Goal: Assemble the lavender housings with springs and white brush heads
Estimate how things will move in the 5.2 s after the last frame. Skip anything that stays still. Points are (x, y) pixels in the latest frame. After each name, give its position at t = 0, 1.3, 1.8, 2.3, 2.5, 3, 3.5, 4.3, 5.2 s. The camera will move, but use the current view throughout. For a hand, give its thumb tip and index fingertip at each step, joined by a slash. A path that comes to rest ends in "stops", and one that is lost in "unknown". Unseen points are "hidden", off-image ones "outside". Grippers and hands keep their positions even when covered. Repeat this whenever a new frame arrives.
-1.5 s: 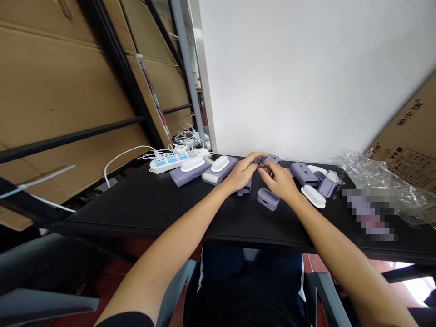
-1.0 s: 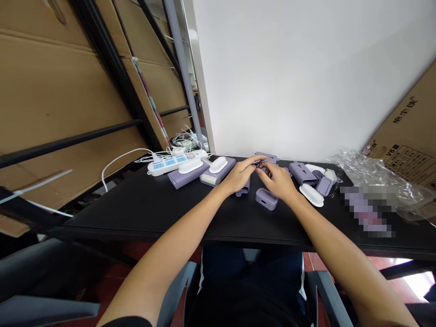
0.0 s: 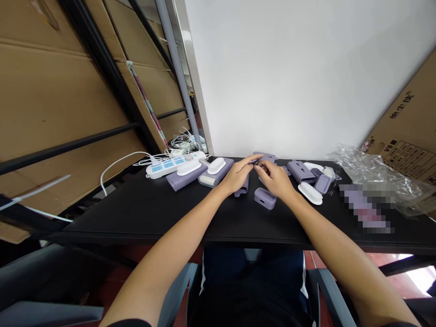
metal spring with lavender plate: (258, 163) (259, 162) (259, 161) (258, 162) (258, 163) (264, 169) (260, 164) (271, 151) (271, 147)
left hand: (252, 165)/(264, 156) (257, 167)/(263, 154) (257, 166)/(262, 156) (256, 164)/(261, 154) (256, 164)/(260, 155) (256, 163)/(260, 154) (257, 159)/(257, 151) (253, 161)/(258, 157) (249, 166)/(248, 160)
right hand: (256, 167)/(256, 170) (260, 163)/(261, 171) (260, 163)/(260, 172) (260, 163)/(260, 173) (259, 163)/(260, 173) (269, 156)/(267, 171) (258, 170)/(257, 157) (259, 165)/(259, 161) (267, 157)/(265, 163)

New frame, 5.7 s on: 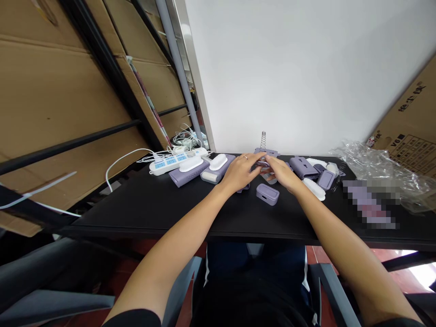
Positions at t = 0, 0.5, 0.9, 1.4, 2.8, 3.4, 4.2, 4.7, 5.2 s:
metal spring with lavender plate: (263, 147) (251, 151) (248, 148) (255, 152) (258, 153) (258, 156) (270, 148) stops
lavender end cap: (267, 194) (267, 194) (267, 170) (283, 153) (280, 155) (275, 158) (295, 148) stops
lavender housing with white brush head: (243, 187) (243, 187) (243, 187) (243, 187) (243, 187) (243, 187) (241, 175) (248, 175) (250, 170)
left hand: (261, 168)/(268, 155) (250, 159)/(253, 149) (244, 142)/(241, 146) (254, 149)/(250, 151) (257, 152)/(253, 154) (259, 155)/(255, 156) (247, 155)/(240, 156) (251, 180)/(251, 161) (254, 176)/(249, 155)
right hand: (264, 156)/(260, 164) (269, 167)/(272, 170) (264, 168)/(263, 162) (289, 146)/(283, 147) (282, 149)/(283, 144) (275, 153)/(277, 148) (291, 142)/(296, 145) stops

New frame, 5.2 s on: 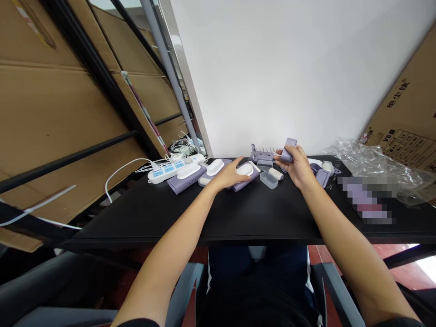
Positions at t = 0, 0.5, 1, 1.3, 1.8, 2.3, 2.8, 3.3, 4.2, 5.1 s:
metal spring with lavender plate: (264, 151) (260, 148) (249, 154) (248, 153) (243, 160) (245, 159) (243, 155) (244, 159) hidden hidden
lavender end cap: (289, 150) (288, 149) (280, 153) (277, 154) (270, 158) (272, 157) (264, 162) (264, 163) (259, 165) (258, 167)
lavender housing with white brush head: (245, 174) (235, 155) (228, 153) (227, 154) (221, 153) (223, 155) (221, 155) (221, 154) (235, 157) (235, 157)
left hand: (251, 179)/(245, 158) (231, 147)/(236, 149) (221, 144)/(226, 146) (220, 145)/(221, 147) (216, 144)/(211, 149) (218, 146)/(212, 150) (217, 146)/(211, 150) (217, 146)/(209, 147) (236, 151)/(216, 148) (237, 150)/(219, 149)
right hand: (285, 145)/(289, 147) (287, 144)/(286, 146) (276, 149)/(278, 149) (271, 151)/(277, 150) (265, 155)/(272, 151) (267, 155)/(274, 150) (259, 161)/(266, 154) (257, 162)/(263, 155) (252, 167)/(260, 158) (251, 172)/(257, 159)

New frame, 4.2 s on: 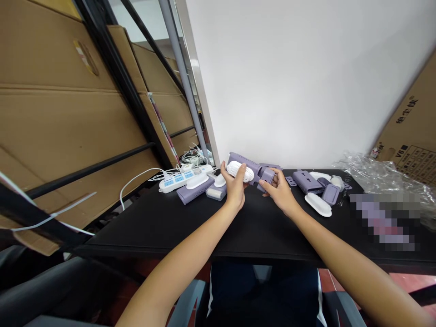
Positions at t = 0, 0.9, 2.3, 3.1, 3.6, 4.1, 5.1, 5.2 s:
lavender end cap: (266, 178) (265, 179) (282, 173) (282, 177) (269, 183) (252, 195) hidden hidden
lavender housing with white brush head: (243, 169) (243, 169) (258, 172) (262, 175) (252, 173) (250, 182) (243, 185) (241, 184)
left hand: (244, 163)/(225, 160) (245, 163)/(227, 161) (244, 159)/(245, 158) (249, 163)/(250, 169) (236, 162)/(241, 170) unknown
right hand: (260, 180)/(267, 170) (258, 185)/(265, 172) (279, 166)/(278, 158) (285, 165)/(277, 162) (271, 170)/(268, 175) (257, 188)/(257, 180) (281, 176)/(276, 173) (283, 178)/(278, 174)

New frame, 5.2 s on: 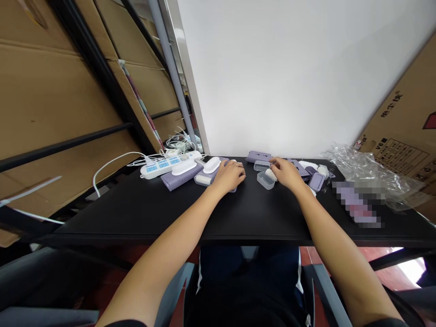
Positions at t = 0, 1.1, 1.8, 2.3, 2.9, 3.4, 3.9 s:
lavender housing with white brush head: (231, 173) (232, 185) stops
slotted lavender housing: (300, 169) (300, 169) (292, 156) (270, 145) (238, 150) (245, 154) (247, 155)
white insert piece: (270, 174) (309, 156) (299, 160) (283, 158) (274, 161) (264, 167) (264, 167)
left hand: (244, 176)/(245, 178) (256, 179)/(260, 174) (256, 179)/(260, 176) (254, 166)/(256, 158) (235, 148)/(244, 155) (244, 152)/(248, 160) (245, 153)/(248, 160)
right hand: (273, 167)/(268, 163) (303, 154)/(305, 157) (289, 164)/(299, 160) (270, 161)/(277, 151) (279, 151)/(275, 160) (266, 153)/(263, 167) (265, 159)/(263, 169)

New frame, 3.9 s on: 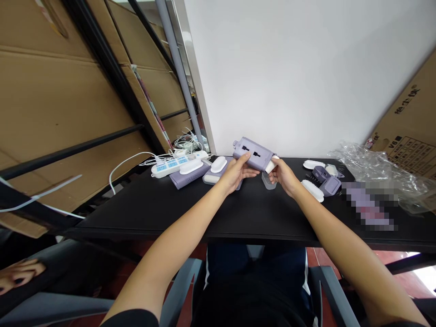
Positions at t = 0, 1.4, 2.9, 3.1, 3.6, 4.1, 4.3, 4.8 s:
slotted lavender housing: (253, 153) (254, 155) (243, 149) (251, 151) stops
white insert piece: (270, 166) (270, 168) (261, 156) (266, 161) stops
clear plastic cap: (268, 183) (268, 183) (267, 164) (272, 165) (271, 163) stops
left hand: (251, 152)/(254, 159) (249, 152)/(253, 158) (241, 147)/(243, 150) (246, 149)/(248, 153) (245, 150)/(248, 154) (245, 149)/(247, 152) (246, 150)/(247, 152) (249, 151)/(249, 153)
right hand: (271, 158)/(269, 168) (270, 158)/(266, 163) (267, 170)/(270, 166) (269, 161)/(267, 163) stops

